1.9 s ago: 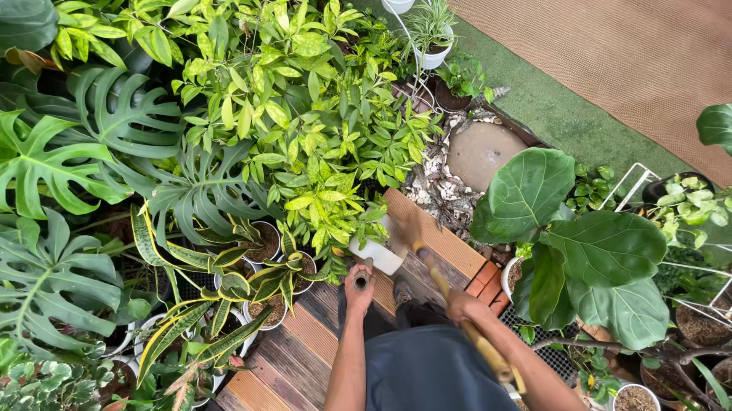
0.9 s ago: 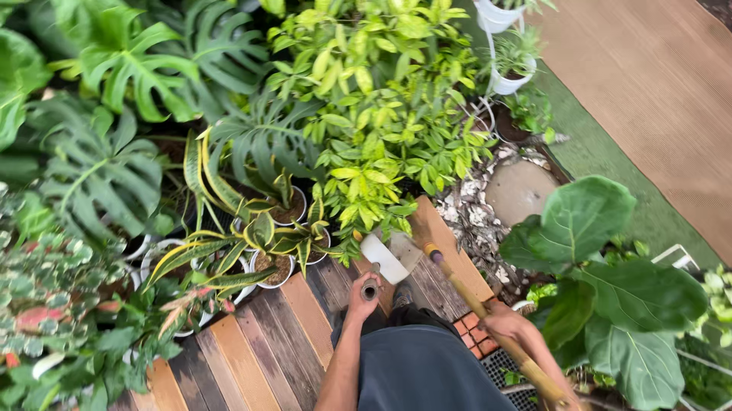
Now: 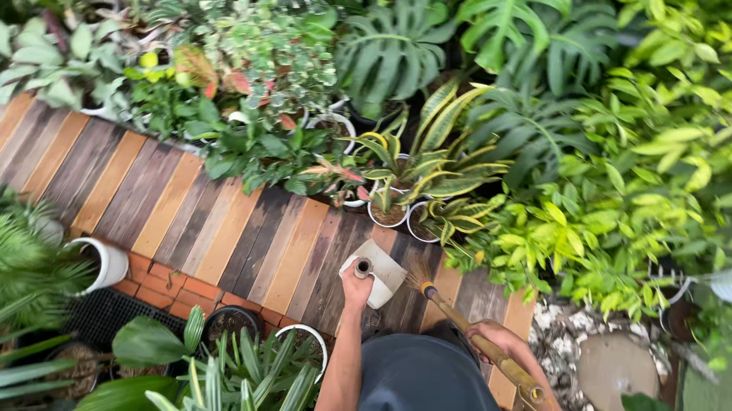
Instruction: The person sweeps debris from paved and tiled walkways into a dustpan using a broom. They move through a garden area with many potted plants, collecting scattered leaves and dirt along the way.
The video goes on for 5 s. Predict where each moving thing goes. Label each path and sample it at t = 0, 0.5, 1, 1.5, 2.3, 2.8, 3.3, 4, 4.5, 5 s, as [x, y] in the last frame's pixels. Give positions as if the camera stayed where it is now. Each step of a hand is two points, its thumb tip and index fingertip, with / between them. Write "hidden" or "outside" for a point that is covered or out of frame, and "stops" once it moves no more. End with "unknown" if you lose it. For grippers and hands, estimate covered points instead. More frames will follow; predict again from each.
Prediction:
white long-handled dustpan: [377, 274] [283, 262] [209, 244] [123, 202] outside outside outside outside outside outside
bamboo-handled broom: [463, 325] [386, 270] [291, 207] [166, 138] outside outside outside outside outside outside
left hand: [369, 275]/[369, 265] [275, 280]/[269, 278] [201, 263]/[194, 262] [126, 230]/[112, 235] outside outside outside outside outside outside
right hand: [464, 331]/[464, 338] [383, 273]/[387, 280] [294, 210]/[288, 209] [160, 130]/[169, 139] outside outside outside outside outside outside

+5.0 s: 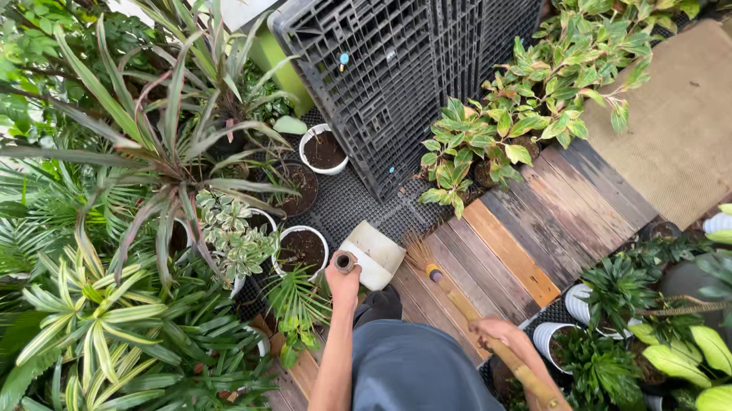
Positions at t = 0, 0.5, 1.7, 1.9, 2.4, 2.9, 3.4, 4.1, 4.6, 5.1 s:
white long-handled dustpan: [371, 255] [357, 209] [357, 198] [356, 198] [357, 199] [357, 202] [353, 200] [350, 200] [351, 201] [363, 204]
bamboo-handled broom: [472, 316] [458, 245] [424, 240] [437, 243] [417, 243] [435, 230] [442, 243] [438, 251] [418, 245] [462, 255]
left hand: [358, 268]/[353, 262] [357, 232]/[352, 225] [350, 227]/[350, 227] [351, 225]/[351, 226] [357, 235]/[352, 226] [353, 235]/[349, 228] [352, 235]/[347, 227] [348, 232]/[344, 224] [341, 233]/[335, 224] [372, 225]/[368, 217]
right hand: [465, 325]/[469, 328] [454, 247]/[453, 242] [425, 249]/[427, 246] [440, 253]/[440, 246] [419, 253]/[421, 253] [434, 244]/[436, 241] [445, 252]/[445, 246] [443, 265]/[443, 255] [424, 262]/[422, 250] [465, 263]/[459, 261]

